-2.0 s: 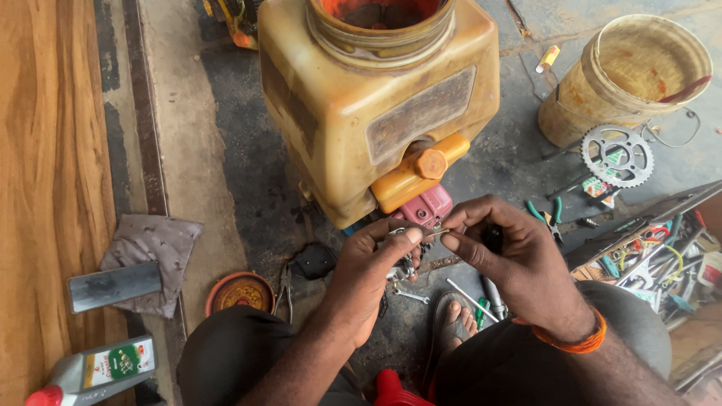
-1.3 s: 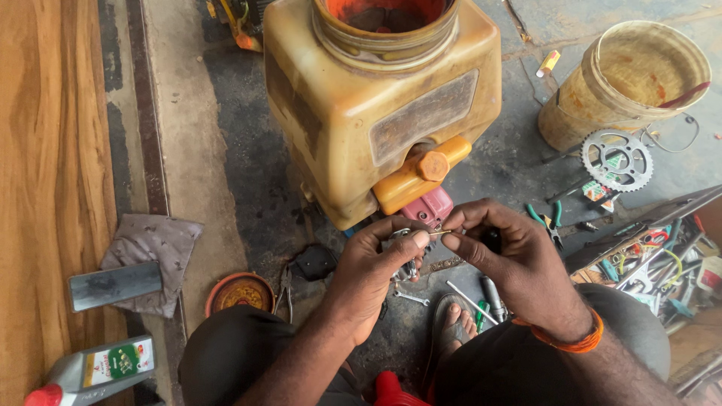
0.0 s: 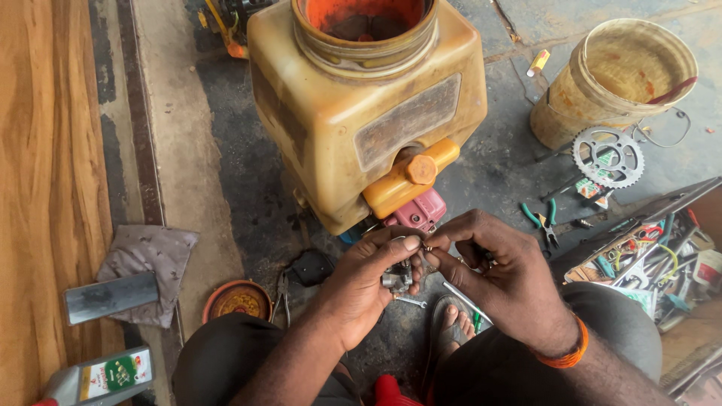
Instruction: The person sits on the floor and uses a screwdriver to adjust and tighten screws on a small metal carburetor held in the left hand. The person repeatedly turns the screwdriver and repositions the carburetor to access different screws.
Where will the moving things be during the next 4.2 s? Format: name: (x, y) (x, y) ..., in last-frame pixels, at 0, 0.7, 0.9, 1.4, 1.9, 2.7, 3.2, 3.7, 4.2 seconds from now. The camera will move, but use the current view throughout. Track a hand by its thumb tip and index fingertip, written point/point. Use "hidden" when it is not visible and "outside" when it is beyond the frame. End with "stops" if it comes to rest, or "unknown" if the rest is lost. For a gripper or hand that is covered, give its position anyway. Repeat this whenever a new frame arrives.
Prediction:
small metal carburetor: (397, 274) (385, 262) (382, 259) (378, 257) (378, 257) (379, 255) (377, 254) (379, 252) (383, 252)
thin brass needle screw: (425, 246) (423, 237) (417, 247) (397, 263) (391, 265) (390, 265) (390, 265) (394, 264) (396, 267)
left hand: (411, 239)/(422, 243) (384, 224)/(398, 237) (376, 222)/(390, 229) (369, 217)/(391, 224) (365, 217)/(386, 221) (367, 217)/(383, 221) (362, 215)/(378, 224) (366, 219)/(386, 226) (370, 218)/(389, 225)
right hand: (435, 261)/(436, 241) (437, 250)/(439, 233) (430, 259)/(433, 243) (411, 277)/(409, 258) (406, 283)/(403, 263) stops

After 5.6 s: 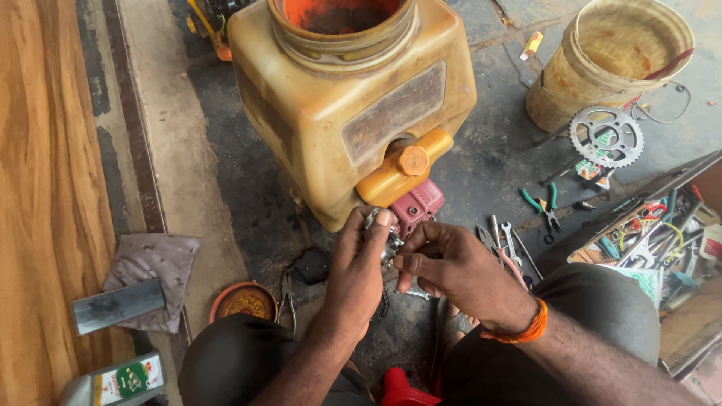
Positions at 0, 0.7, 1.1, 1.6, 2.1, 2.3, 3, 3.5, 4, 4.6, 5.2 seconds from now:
small metal carburetor: (388, 241) (371, 241) (381, 232) (384, 229) (386, 226) (387, 245) (374, 244) (372, 244) (373, 244) (375, 240) (374, 234)
left hand: (379, 215)/(396, 219) (355, 204)/(373, 214) (364, 201)/(382, 206) unknown
right hand: (401, 262)/(403, 265) (406, 255)/(402, 246) (434, 245)/(418, 231) unknown

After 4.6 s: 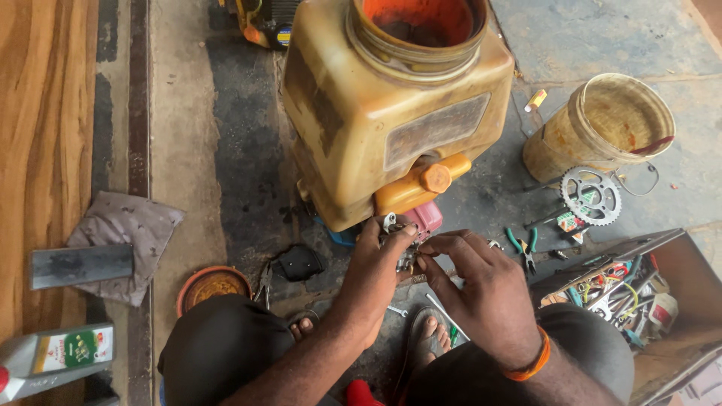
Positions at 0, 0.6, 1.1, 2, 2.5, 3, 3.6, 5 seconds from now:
left hand: (409, 228)/(403, 205) (415, 232)/(405, 205) (410, 232)/(402, 212) (420, 236)/(411, 209) (420, 236)/(412, 209) (416, 238)/(414, 225) (420, 239)/(415, 224) (423, 238)/(416, 219)

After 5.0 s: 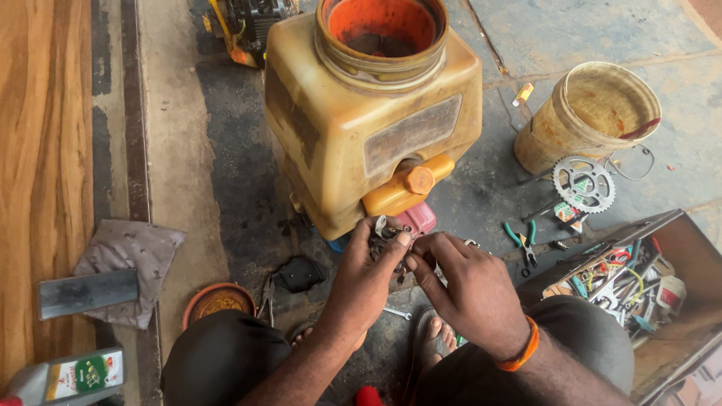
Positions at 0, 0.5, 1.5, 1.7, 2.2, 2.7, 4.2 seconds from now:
small metal carburetor: (388, 242) (389, 243) (389, 245) (387, 244) (383, 249) (384, 245) (375, 234)
green-handled screwdriver: hidden hidden hidden hidden (453, 228) (450, 230) (436, 245)
left hand: (405, 235)/(400, 217) (404, 237)/(399, 220) (406, 240)/(399, 221) (404, 237)/(395, 218) (382, 225)/(390, 224) (384, 220)/(390, 223) (389, 226)/(385, 219)
right hand: (412, 269)/(420, 256) (411, 270)/(421, 261) (414, 274)/(417, 258) (410, 269)/(410, 263) (474, 221)/(464, 208) (457, 238)/(457, 219) (434, 259)/(444, 232)

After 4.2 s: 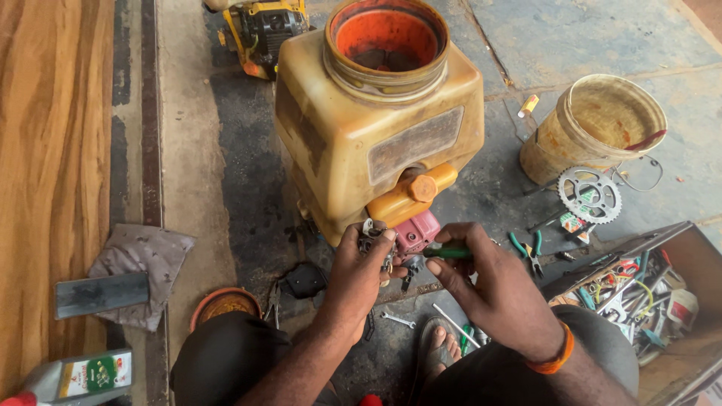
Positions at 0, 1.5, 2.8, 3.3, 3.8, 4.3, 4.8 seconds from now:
green-handled screwdriver: (435, 253) (426, 259) (446, 266) (436, 261) (436, 268) (430, 266) (428, 266)
right hand: (433, 266)/(443, 241) (432, 266)/(451, 269) (427, 270)/(441, 264) (428, 276)/(437, 261) (426, 277)/(441, 263) (431, 271)/(445, 272) (430, 267)/(443, 274)

